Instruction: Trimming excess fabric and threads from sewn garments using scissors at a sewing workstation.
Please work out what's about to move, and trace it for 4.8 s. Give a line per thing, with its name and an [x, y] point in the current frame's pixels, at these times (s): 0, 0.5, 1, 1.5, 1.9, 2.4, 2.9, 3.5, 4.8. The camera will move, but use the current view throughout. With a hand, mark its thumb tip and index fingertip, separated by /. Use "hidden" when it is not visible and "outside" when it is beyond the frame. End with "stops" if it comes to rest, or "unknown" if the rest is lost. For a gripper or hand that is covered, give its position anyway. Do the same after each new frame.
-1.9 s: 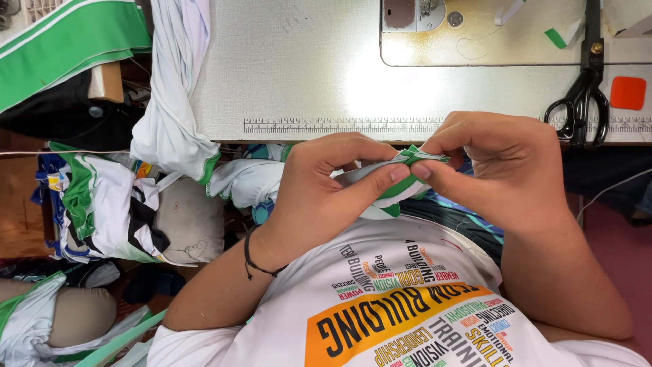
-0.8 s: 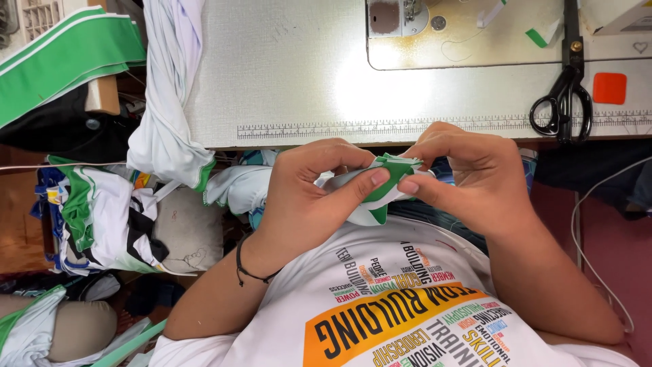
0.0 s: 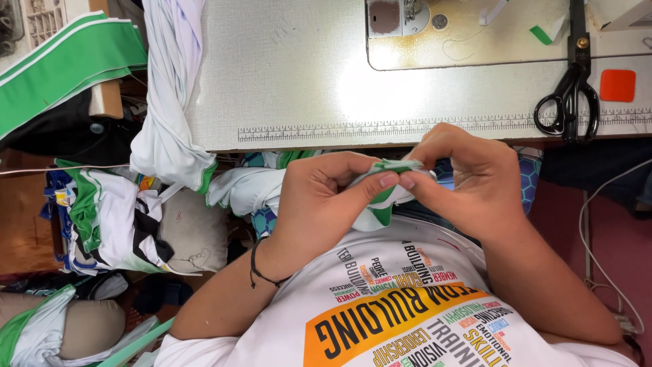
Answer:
white garment with green trim: [381, 196] [369, 185] [360, 183] [366, 190] [364, 193] [364, 194] [371, 200] [367, 187] [366, 187]
black tailor's scissors: [577, 69] [581, 69] [543, 190] [477, 216] [473, 218] [472, 219] [464, 217] [537, 109] [536, 71]
left hand: [393, 175]/[392, 173] [373, 168]/[361, 178] [368, 163]/[359, 170] [381, 171]/[373, 168] [382, 174]/[374, 172] [383, 174]/[373, 177] [392, 182]/[379, 184] [386, 170]/[383, 159] [381, 184]/[379, 164]
right hand: [407, 170]/[419, 165] [555, 114]/[585, 87] [564, 254]/[541, 173] [497, 284]/[474, 200] [496, 279]/[473, 202] [486, 276]/[474, 205] [477, 278]/[468, 204] [511, 154]/[546, 101] [396, 172]/[394, 170]

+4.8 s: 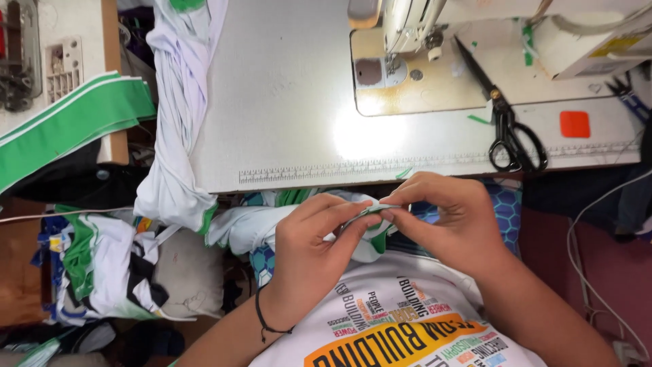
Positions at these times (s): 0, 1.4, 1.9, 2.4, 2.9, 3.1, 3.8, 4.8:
white garment with green trim: [362, 224] [377, 227] [361, 219] [352, 216] [353, 217] [355, 219] [356, 219] [364, 234]
orange square tailor's chalk: [575, 124] [582, 125] [441, 250] [408, 244] [405, 243] [405, 239] [406, 236] [551, 128]
left hand: [375, 222]/[372, 203] [370, 223]/[371, 209] [384, 232]/[381, 219] [379, 244]/[377, 230] [377, 252]/[378, 239] [383, 261]/[382, 248] [371, 244]/[383, 237] [369, 225]/[366, 215]
right hand: [388, 210]/[387, 208] [567, 128]/[596, 121] [428, 257]/[453, 227] [398, 259]/[414, 226] [396, 256]/[402, 231] [396, 247]/[396, 225] [401, 246]/[409, 215] [556, 126]/[564, 105]

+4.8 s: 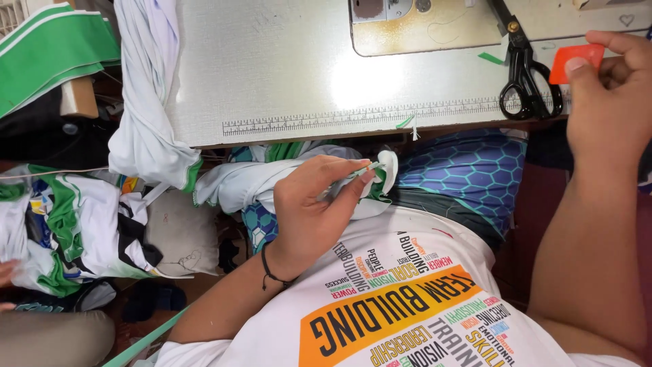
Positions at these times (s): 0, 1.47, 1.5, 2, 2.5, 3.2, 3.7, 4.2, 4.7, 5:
white garment with green trim: [362, 186] [357, 181] [358, 181] [355, 190] [352, 186] [352, 192] [352, 186] [352, 183] [336, 183] [330, 177]
black tailor's scissors: [519, 49] [519, 49] [519, 49] [519, 49] [519, 49] [519, 49] [519, 49] [519, 49] [519, 49] [527, 61]
left hand: [368, 175]/[365, 164] [335, 161]/[329, 145] [335, 162]/[329, 147] [336, 168]/[337, 163] [358, 183]/[321, 153] [332, 171]/[331, 161] [318, 159]/[324, 161] [312, 193]/[324, 184] [307, 149]/[306, 151] [295, 141]/[294, 140]
right hand: [579, 63]/[592, 37] [428, 187]/[434, 196] [429, 183]/[434, 192] [384, 183]/[379, 177] [371, 178]/[376, 191] [385, 166]/[380, 173] [386, 183]/[389, 182] [400, 183]/[401, 190] [511, 100]/[514, 90] [531, 110]/[554, 47]

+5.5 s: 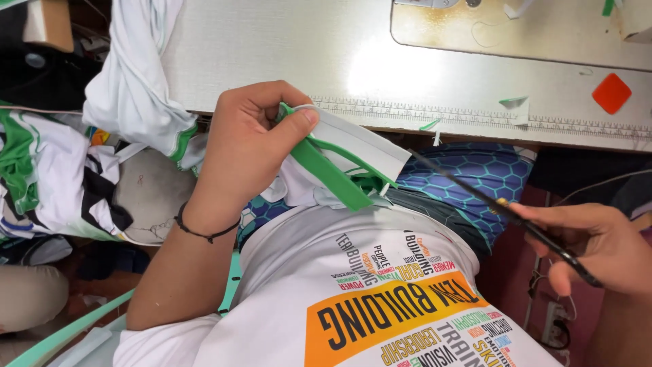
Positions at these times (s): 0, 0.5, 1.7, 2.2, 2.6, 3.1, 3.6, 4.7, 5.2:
white garment with green trim: [341, 163] [345, 173] [354, 176] [362, 181] [372, 190] [372, 192] [375, 197] [357, 172] [346, 174]
black tailor's scissors: [514, 214] [490, 217] [485, 218] [474, 213] [473, 212] [464, 211] [454, 209] [459, 169] [416, 166]
left hand: [313, 113]/[313, 117] [322, 126]/[323, 132] [335, 134]/[335, 145] [341, 138]/[340, 151] [366, 166]/[359, 124] [360, 163]/[350, 114] [364, 169]/[356, 122] [347, 123]/[345, 127] [343, 131]/[350, 126]
right hand: [541, 292]/[522, 206] [513, 282]/[491, 210] [499, 282]/[485, 209] [491, 258]/[475, 207] [484, 275]/[474, 205] [472, 265]/[465, 204] [459, 261]/[454, 200] [409, 208]/[472, 161] [412, 173]/[446, 138]

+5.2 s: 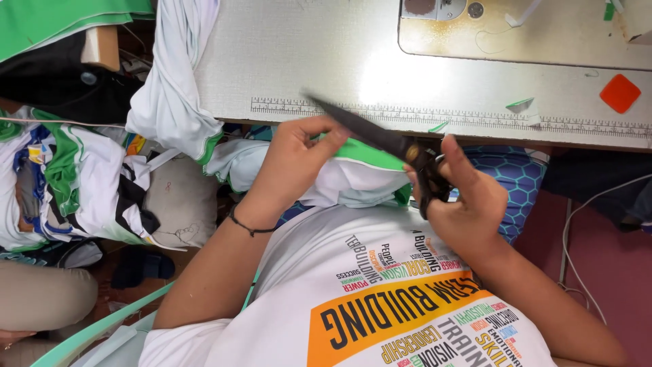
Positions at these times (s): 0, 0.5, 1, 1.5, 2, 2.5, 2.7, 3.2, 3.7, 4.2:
white garment with green trim: [357, 173] [379, 174] [379, 179] [370, 180] [376, 187] [347, 175] [330, 169] [326, 171] [327, 175] [329, 176]
black tailor's scissors: [420, 161] [453, 115] [438, 126] [427, 135] [434, 128] [453, 171] [484, 194] [479, 201] [471, 204] [468, 206]
left hand: [353, 134]/[360, 129] [372, 161]/[379, 141] [366, 164]/[346, 168] [365, 162]/[346, 156] [384, 182]/[382, 172] [345, 165]/[340, 156] [326, 154]/[315, 148] [324, 150]/[320, 134] [325, 158]/[323, 151] [332, 162]/[324, 157]
right hand: [421, 174]/[450, 138] [432, 160]/[461, 101] [424, 176]/[444, 110] [413, 182]/[434, 124] [420, 174]/[443, 116] [463, 230]/[458, 158] [500, 249]/[483, 182] [482, 254]/[487, 195] [474, 255]/[475, 196] [476, 254]/[470, 198]

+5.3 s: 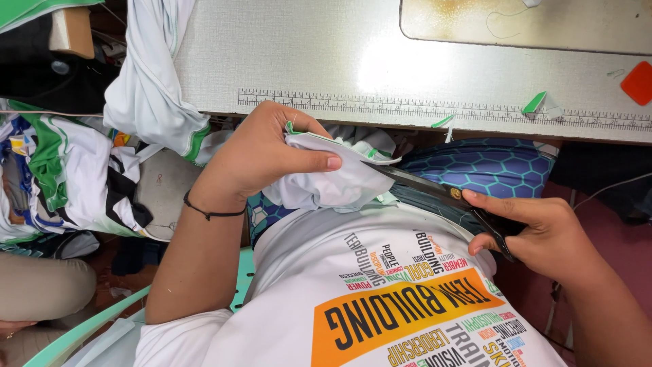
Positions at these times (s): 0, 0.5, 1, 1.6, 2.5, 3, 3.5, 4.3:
white garment with green trim: [334, 178] [339, 183] [340, 183] [348, 189] [361, 191] [368, 198] [364, 198] [353, 173]
black tailor's scissors: [467, 201] [463, 198] [469, 197] [461, 199] [452, 197] [450, 196] [446, 196] [576, 119]
left hand: [342, 163]/[336, 156] [354, 166]/[340, 164] [352, 170]/[352, 156] [358, 176]/[354, 163] [365, 184]/[360, 166] [375, 191]/[369, 172] [377, 191]/[369, 173] [360, 154]/[365, 139]
right hand: [474, 244]/[471, 193] [466, 243]/[466, 191] [465, 217]/[475, 194] [455, 225]/[466, 197] [450, 231]/[456, 198] [445, 233]/[454, 195] [444, 233]/[451, 196] [537, 158]/[590, 112]

